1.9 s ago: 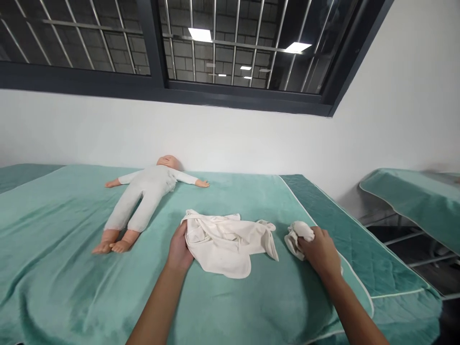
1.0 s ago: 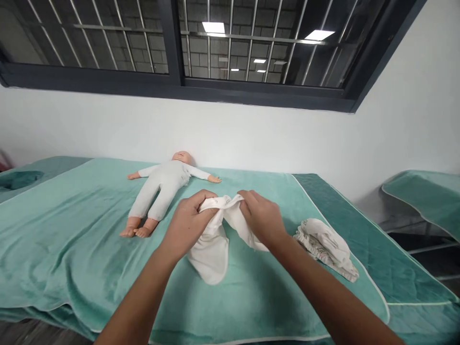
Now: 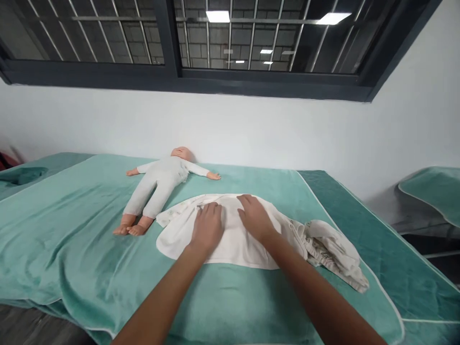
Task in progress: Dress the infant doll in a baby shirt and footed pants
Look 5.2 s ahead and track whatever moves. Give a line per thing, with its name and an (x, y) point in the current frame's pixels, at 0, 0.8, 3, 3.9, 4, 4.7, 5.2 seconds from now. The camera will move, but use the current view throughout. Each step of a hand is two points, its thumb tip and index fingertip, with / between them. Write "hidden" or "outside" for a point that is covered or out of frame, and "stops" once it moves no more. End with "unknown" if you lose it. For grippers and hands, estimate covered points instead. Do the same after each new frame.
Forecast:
white printed baby shirt: (230, 232) (232, 217) (231, 213) (236, 212) (236, 213) (240, 212) (240, 212)
left hand: (214, 212)/(219, 206) (218, 192)/(213, 189) (167, 249)/(171, 247) (173, 194)/(173, 190) (171, 195)/(172, 192) (178, 208)/(184, 203) (181, 210)/(179, 209)
right hand: (241, 205)/(237, 196) (241, 192)/(246, 186) (264, 253)/(260, 250) (199, 200)/(201, 189) (201, 196)/(207, 183) (212, 198)/(213, 190) (207, 194)/(211, 187)

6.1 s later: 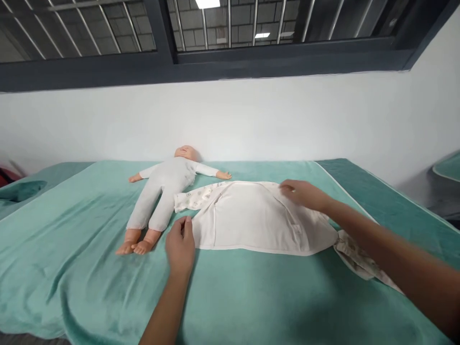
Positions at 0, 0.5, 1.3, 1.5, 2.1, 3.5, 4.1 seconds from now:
infant doll: (169, 178) (169, 178) (169, 178) (169, 178) (169, 178) (183, 163) (259, 200)
left hand: (189, 219)/(190, 219) (188, 220)/(191, 220) (188, 220)/(191, 221) (189, 220)/(191, 221) (186, 221)/(190, 220) (171, 174)/(173, 175) (251, 214)/(246, 211)
right hand: (284, 189)/(281, 192) (320, 188)/(326, 191) (333, 189)/(332, 182) (314, 194)/(312, 185) (258, 225)/(253, 208) (199, 130)/(201, 136) (258, 169)/(261, 160)

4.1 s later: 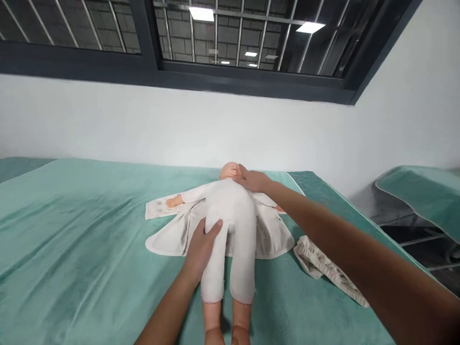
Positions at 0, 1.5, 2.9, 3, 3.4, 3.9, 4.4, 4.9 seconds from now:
infant doll: (230, 206) (238, 209) (235, 207) (230, 206) (225, 209) (226, 215) stops
white printed baby shirt: (262, 230) (201, 227) (198, 225) (192, 223) (199, 214) (212, 202) (214, 213) (210, 214)
left hand: (221, 219)/(219, 216) (173, 198)/(174, 202) (203, 186)/(198, 187) (205, 183)/(201, 184) (221, 183)/(217, 184) (215, 210)/(215, 211) (206, 238)/(205, 247) (167, 217)/(171, 211)
right hand: (233, 177)/(238, 168) (193, 202)/(201, 198) (248, 189)/(249, 184) (244, 191)/(245, 183) (239, 196)/(238, 187) (239, 196)/(238, 188) (242, 191)/(239, 192) (243, 191)/(241, 191)

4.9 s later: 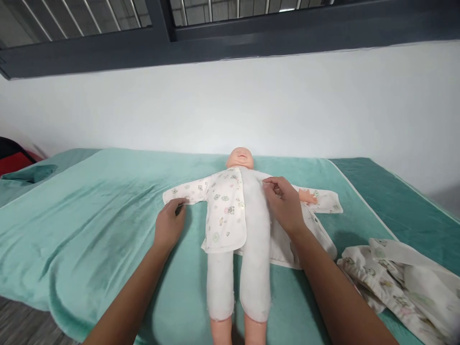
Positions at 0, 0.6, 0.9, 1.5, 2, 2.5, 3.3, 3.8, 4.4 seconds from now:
infant doll: (242, 213) (247, 212) (248, 217) (236, 198) (235, 203) (236, 210) stops
white printed baby shirt: (226, 209) (226, 209) (226, 209) (273, 227) (284, 219) (243, 210) (236, 193) (237, 193) (240, 195)
left hand: (183, 207)/(188, 201) (248, 175)/(253, 172) (282, 188)/(282, 181) (269, 181)/(275, 179) (267, 184)/(268, 176) (260, 166)/(255, 165) (225, 230)/(221, 213) (224, 228)/(231, 226) (230, 236)/(238, 232)
right hand: (268, 184)/(265, 183) (325, 180)/(324, 180) (325, 174)/(320, 174) (288, 189)/(298, 194) (294, 170)/(281, 173) (258, 196)/(249, 179) (243, 213)/(250, 213) (247, 229)/(244, 232) (258, 223)/(261, 236)

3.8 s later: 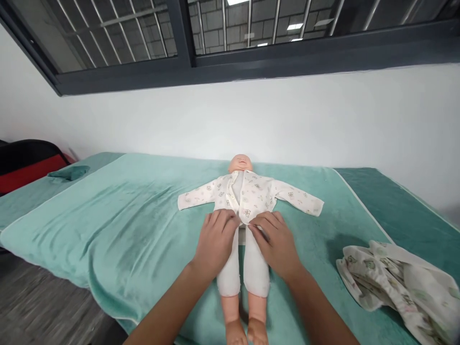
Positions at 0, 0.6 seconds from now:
right hand: (253, 226)/(250, 229) (262, 221)/(264, 232)

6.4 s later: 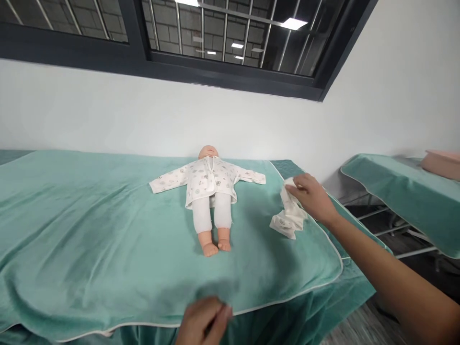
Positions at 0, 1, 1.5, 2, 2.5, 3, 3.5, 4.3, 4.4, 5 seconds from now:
white printed footed pants: (291, 211) (207, 233) (203, 241) (208, 242) (204, 251) (192, 250) (207, 243) (213, 269) (212, 269) (215, 266)
left hand: (231, 305)/(235, 324) (218, 176)/(213, 182) (203, 185)/(199, 194) (220, 205)/(223, 192) (209, 201)/(214, 193) (200, 201)/(203, 191) (199, 196)/(204, 187) (224, 238)/(220, 241) (225, 240)/(225, 239) (232, 233)/(231, 233)
right hand: (288, 186)/(296, 193) (223, 168)/(232, 187) (213, 193)/(211, 197) (219, 175)/(210, 184) (211, 200)/(206, 206) (203, 236)/(195, 224) (218, 204)/(198, 200) (228, 234)/(227, 234) (229, 232)/(226, 232) (239, 228)/(237, 231)

